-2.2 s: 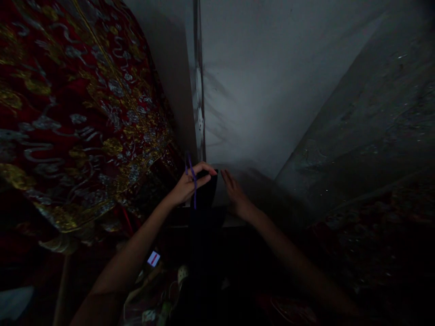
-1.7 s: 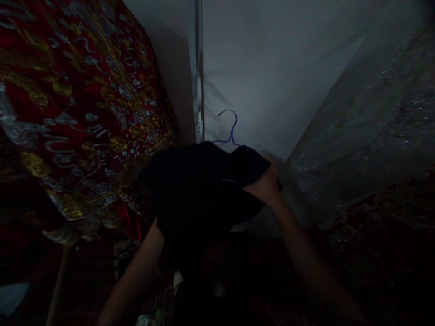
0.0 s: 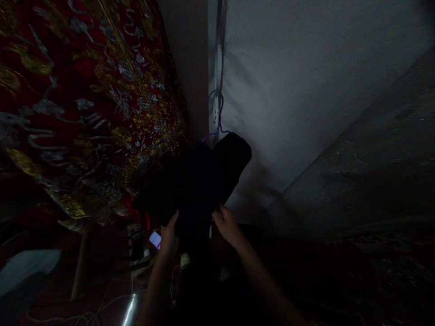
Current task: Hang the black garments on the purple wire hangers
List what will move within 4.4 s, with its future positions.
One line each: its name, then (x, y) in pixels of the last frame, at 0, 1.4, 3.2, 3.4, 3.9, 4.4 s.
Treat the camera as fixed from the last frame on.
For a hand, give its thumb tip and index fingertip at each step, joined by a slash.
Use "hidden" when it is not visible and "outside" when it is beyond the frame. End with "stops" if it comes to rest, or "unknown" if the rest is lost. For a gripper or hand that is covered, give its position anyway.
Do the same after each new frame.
black garment: (197, 186) (213, 185) (218, 183) (219, 201) (235, 230) (209, 197)
left hand: (178, 210)/(177, 207) (209, 154)/(210, 158) unknown
right hand: (212, 211)/(212, 215) (218, 166)/(219, 175) (223, 196)/(224, 203) (212, 207)/(213, 196) (237, 193)/(226, 190) (243, 169)/(248, 179)

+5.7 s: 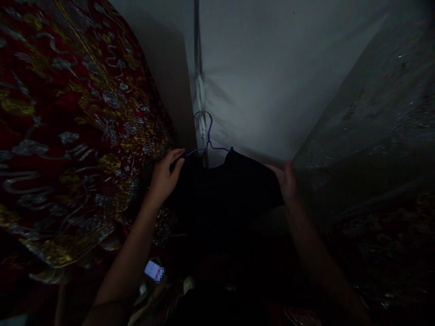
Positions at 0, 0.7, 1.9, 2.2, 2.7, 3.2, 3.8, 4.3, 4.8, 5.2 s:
black garment: (221, 197) (230, 262) (221, 201) (214, 191) (206, 196) (205, 195) (203, 191) (202, 183) (203, 186) (204, 206)
purple wire hanger: (209, 156) (212, 209) (203, 158) stops
left hand: (184, 159)/(185, 150) (219, 206)/(222, 201) (207, 218)/(207, 219) (206, 225)/(202, 218) (217, 236)/(205, 222) (218, 239)/(214, 229) (209, 221)/(210, 223) (204, 195)/(205, 185) (168, 172)/(167, 173) (159, 217)/(159, 219)
right hand: (277, 159)/(259, 172) (256, 255)/(244, 246) (278, 171)/(280, 168) (223, 210)/(222, 211) (219, 227)/(220, 235) (222, 232)/(226, 243) (212, 174)/(212, 185) (210, 175)/(209, 187) (210, 194)/(211, 203) (220, 214)/(222, 225)

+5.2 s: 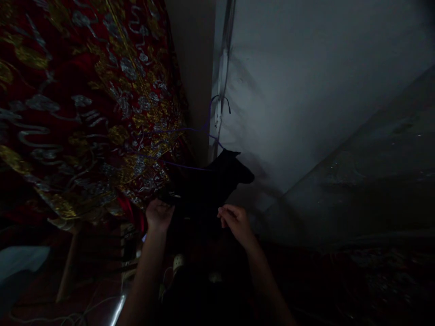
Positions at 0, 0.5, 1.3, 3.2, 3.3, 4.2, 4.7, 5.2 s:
black garment: (204, 195) (223, 242) (201, 205) (220, 190) (215, 211) (184, 243) (224, 192) (213, 189)
purple wire hanger: (204, 148) (204, 148) (204, 148) (191, 139) (182, 152) (200, 197) (242, 142) (219, 145)
left hand: (160, 196)/(159, 198) (224, 212)/(224, 209) (167, 211)/(162, 212) (186, 136)/(186, 140) (184, 137)/(185, 143) (237, 182)/(238, 172) (179, 169)/(190, 176) (182, 199)/(180, 197)
right hand: (219, 207)/(219, 218) (225, 222)/(216, 216) (232, 171)/(236, 181) (307, 153)/(251, 166) (278, 164)/(237, 178) (240, 192)/(236, 192) (294, 153)/(288, 161) (281, 183)/(287, 180)

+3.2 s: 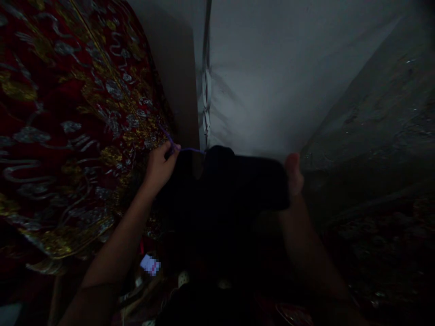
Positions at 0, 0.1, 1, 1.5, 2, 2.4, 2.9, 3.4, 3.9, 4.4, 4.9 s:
black garment: (221, 195) (220, 216) (194, 255) (223, 196) (210, 195) (194, 192) (210, 188) (214, 189) (212, 192) (206, 198) (209, 191)
purple wire hanger: (187, 151) (179, 164) (206, 206) (233, 148) (213, 153) stops
left hand: (180, 148)/(181, 152) (178, 149)/(179, 155) (235, 185)/(234, 175) (176, 181)/(188, 186) (182, 210)/(179, 209) (171, 212)/(167, 210) (217, 228)/(216, 226) (214, 229)/(216, 233) (210, 215)/(210, 214) (211, 174)/(214, 174) (150, 190)/(151, 196)
right hand: (290, 150)/(245, 168) (269, 163)/(235, 181) (237, 193)/(233, 194) (277, 151)/(273, 158) (272, 178)/(276, 175) (210, 204)/(211, 209) (214, 219)/(218, 236) (215, 223)/(216, 231) (215, 174)/(215, 182) (213, 176)/(213, 183) (216, 217)/(216, 223)

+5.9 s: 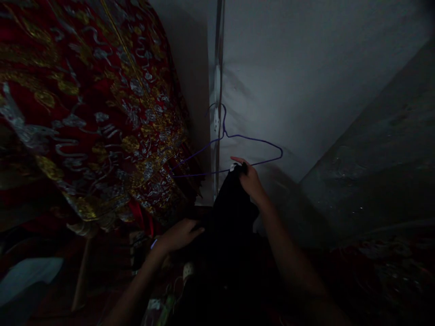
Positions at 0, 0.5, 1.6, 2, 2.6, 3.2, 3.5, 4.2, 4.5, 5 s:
black garment: (231, 213) (208, 201) (202, 200) (226, 195) (229, 192) (243, 212) (215, 253) (216, 204) (225, 196) (214, 185)
purple wire hanger: (226, 151) (226, 151) (220, 154) (218, 149) (221, 150) (238, 150) (216, 220) (196, 144) (209, 153) (209, 153)
left hand: (204, 232)/(202, 236) (180, 173)/(177, 176) (197, 158)/(199, 149) (185, 151)/(190, 153) (184, 156)/(191, 150) (217, 150)/(221, 145) (212, 227)/(216, 228) (190, 195)/(198, 186) (210, 207)/(213, 199) (211, 224)/(205, 210)
right hand: (238, 173)/(230, 168) (238, 172)/(243, 182) (232, 185)/(226, 176) (282, 169)/(281, 169) unknown

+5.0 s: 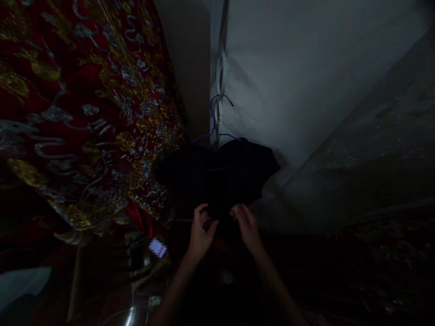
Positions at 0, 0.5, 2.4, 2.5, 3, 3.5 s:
black garment: (216, 181) (215, 185) (212, 178) (213, 183) (230, 241) (218, 219)
left hand: (215, 221)/(208, 207) (226, 230)/(220, 219) (148, 175)/(147, 185) (155, 187)/(154, 196) (229, 210)/(230, 209) (216, 229)/(217, 226)
right hand: (239, 207)/(238, 209) (227, 225)/(232, 234) (222, 200)/(225, 208) (227, 201)/(231, 210) (224, 216)/(219, 214) (225, 191)/(217, 181)

